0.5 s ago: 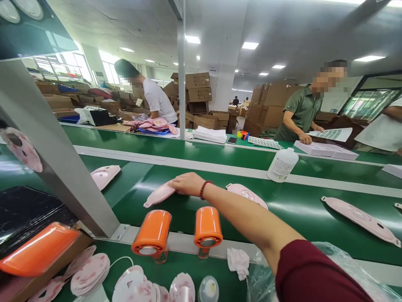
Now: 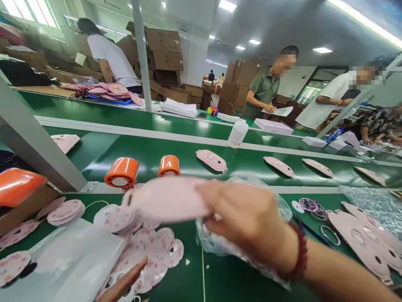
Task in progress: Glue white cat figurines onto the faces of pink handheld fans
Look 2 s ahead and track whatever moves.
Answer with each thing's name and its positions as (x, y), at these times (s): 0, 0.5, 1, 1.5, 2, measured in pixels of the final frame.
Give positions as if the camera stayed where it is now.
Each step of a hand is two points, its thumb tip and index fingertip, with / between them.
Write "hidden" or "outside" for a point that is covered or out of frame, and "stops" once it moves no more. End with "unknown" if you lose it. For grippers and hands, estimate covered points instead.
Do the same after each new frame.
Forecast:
pink oval fan shell: (171, 200) (85, 280) (102, 282) outside outside
round pink floral disc: (175, 252) (177, 257) (189, 252) outside outside
right hand: (205, 207)/(192, 192) (171, 270)/(173, 255) (204, 259)/(193, 254) outside outside/(158, 300)

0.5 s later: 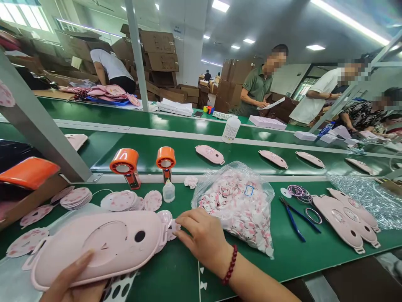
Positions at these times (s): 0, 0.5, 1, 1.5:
pink oval fan shell: (97, 246) (111, 249) (138, 272) (141, 269)
round pink floral disc: (173, 228) (182, 222) (149, 273) (152, 267)
left hand: (96, 241)/(88, 225) (105, 259)/(97, 229) unknown
right hand: (168, 239)/(169, 227) (195, 227)/(186, 224) (160, 275)/(154, 273) (162, 263)/(156, 251)

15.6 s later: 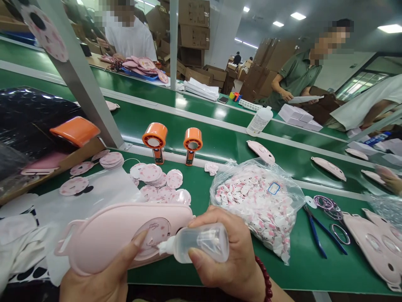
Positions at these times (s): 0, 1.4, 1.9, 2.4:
pink oval fan shell: (126, 237) hidden hidden (156, 232)
small clear glue bottle: (198, 243) (192, 171) stops
white cat figurine: hidden hidden (238, 175) (176, 237)
right hand: (187, 251)/(188, 235) (242, 186)/(245, 187) (240, 182)/(233, 175) (171, 251)/(170, 231)

